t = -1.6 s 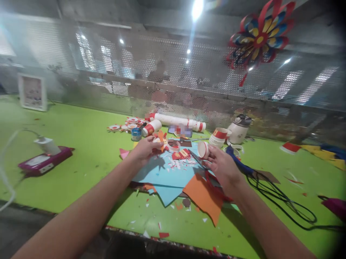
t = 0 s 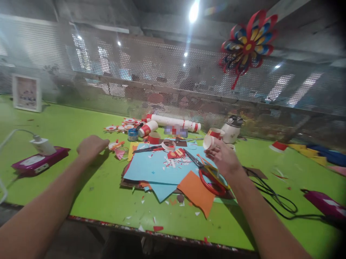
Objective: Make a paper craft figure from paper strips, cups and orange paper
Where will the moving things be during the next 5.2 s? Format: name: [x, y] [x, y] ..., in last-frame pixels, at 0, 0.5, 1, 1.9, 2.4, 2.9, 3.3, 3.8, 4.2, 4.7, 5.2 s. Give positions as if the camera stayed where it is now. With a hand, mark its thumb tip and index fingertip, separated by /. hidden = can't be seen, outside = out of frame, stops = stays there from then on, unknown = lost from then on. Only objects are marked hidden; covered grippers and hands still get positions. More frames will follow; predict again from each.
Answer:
white paper cup base with red pattern: [209, 143] [186, 152] [185, 152] [180, 153] [182, 152] [182, 151] [184, 154] [182, 159] [176, 153] [174, 151] [171, 147]
right hand: [215, 140]/[212, 140] [193, 148]/[188, 148] [192, 150]/[188, 144] [185, 160]/[178, 150] [187, 160]/[182, 148] [193, 153]/[188, 148] [194, 154]/[191, 149] [190, 158]/[187, 151] [205, 163]/[203, 160] [213, 178]/[203, 165] [211, 169]/[207, 165]

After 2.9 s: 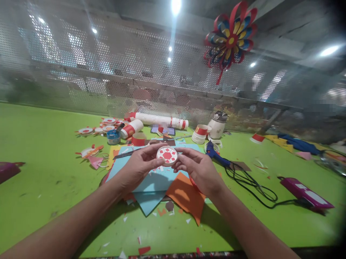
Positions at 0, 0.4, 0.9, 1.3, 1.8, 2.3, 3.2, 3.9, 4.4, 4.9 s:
white paper cup base with red pattern: [167, 155] [170, 159] [168, 164] [161, 158] [158, 155] [155, 150] [161, 154] [168, 163] [165, 158] [138, 136]
large scissors with red and yellow handles: [205, 175] [205, 175] [205, 175] [205, 175] [194, 170] [193, 168] [189, 159] [187, 159] [199, 161] [193, 179]
left hand: [166, 160]/[169, 145] [169, 167]/[172, 147] [170, 173]/[175, 152] [168, 168]/[166, 150] [167, 162]/[163, 143] [164, 157]/[159, 142] [162, 164]/[166, 145] [170, 173]/[173, 150] [165, 173]/[173, 148] [135, 144]/[144, 125]
right hand: [180, 157]/[174, 151] [180, 159]/[177, 152] [176, 162]/[173, 154] [193, 164]/[191, 160] [201, 177]/[191, 164] [199, 168]/[195, 164] [187, 160]/[187, 159] [178, 159]/[180, 150] [181, 163]/[181, 153] [196, 181]/[182, 173]

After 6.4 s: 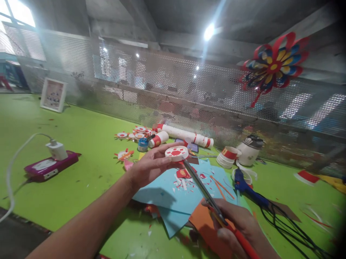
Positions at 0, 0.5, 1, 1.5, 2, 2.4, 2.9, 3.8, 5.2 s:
large scissors with red and yellow handles: [219, 215] [225, 215] [228, 220] [224, 216] [217, 220] [219, 224] [219, 223] [217, 220] [217, 219]
left hand: [173, 161]/[184, 144] [177, 171]/[184, 142] [179, 181]/[183, 144] [180, 181]/[179, 153] [180, 183]/[175, 151] [181, 182]/[175, 151] [181, 178]/[179, 152] [185, 173]/[179, 152] [184, 177]/[179, 152]
right hand: [214, 228]/[206, 218] [218, 230]/[212, 206] [221, 230]/[209, 210] [214, 225]/[204, 212] [211, 242]/[204, 214] [213, 247]/[203, 215] [207, 235]/[203, 211] [207, 231]/[204, 206] [206, 234]/[204, 206]

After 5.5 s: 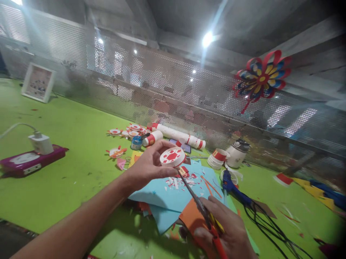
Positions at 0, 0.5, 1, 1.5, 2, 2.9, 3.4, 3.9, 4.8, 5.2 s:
left hand: [178, 175]/[175, 151] [180, 176]/[175, 151] [178, 175]/[174, 151] [180, 178]/[175, 150] [179, 187]/[178, 150] [176, 186]/[182, 149] [177, 182]/[182, 147] [173, 176]/[181, 146] [166, 174]/[178, 143] [166, 173]/[178, 144]
right hand: [198, 230]/[197, 203] [196, 227]/[196, 203] [197, 228]/[196, 204] [196, 226]/[196, 205] [206, 221]/[192, 213] [201, 221]/[192, 208] [200, 218]/[194, 204] [202, 218]/[192, 206] [202, 220]/[192, 211] [204, 224]/[193, 217]

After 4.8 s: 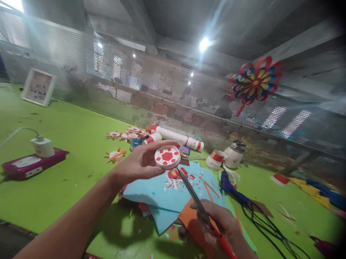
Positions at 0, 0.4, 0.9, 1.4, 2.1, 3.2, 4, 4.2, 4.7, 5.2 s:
white paper cup base with red pattern: [168, 157] [168, 156] [170, 160] [171, 159] [171, 159] [171, 160] [169, 163] stops
large scissors with red and yellow handles: [207, 218] [207, 219] [207, 220] [207, 221] [206, 220] [209, 223] stops
left hand: [165, 174]/[176, 145] [165, 173]/[176, 145] [167, 175]/[180, 149] [169, 175]/[180, 149] [170, 173]/[181, 149] [170, 173]/[183, 150] [162, 174]/[176, 147] [162, 178]/[176, 151] stops
right hand: [200, 218]/[190, 210] [202, 222]/[192, 216] [199, 221]/[190, 218] [200, 220]/[190, 214] [198, 222]/[189, 216] [199, 217]/[189, 212] [198, 223]/[190, 215] [198, 222]/[190, 217] [201, 225]/[190, 218] [198, 230]/[187, 219]

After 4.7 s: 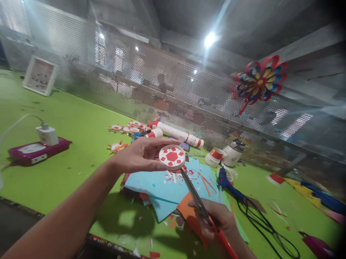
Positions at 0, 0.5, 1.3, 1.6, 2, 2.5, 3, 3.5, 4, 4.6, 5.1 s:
left hand: [166, 170]/[180, 144] [167, 170]/[181, 146] [168, 169]/[182, 148] [168, 165]/[177, 146] [171, 168]/[178, 147] [170, 171]/[182, 150] [169, 170]/[182, 151] [170, 171]/[182, 152] [170, 171]/[182, 152] [171, 170]/[183, 150] [172, 167]/[179, 150]

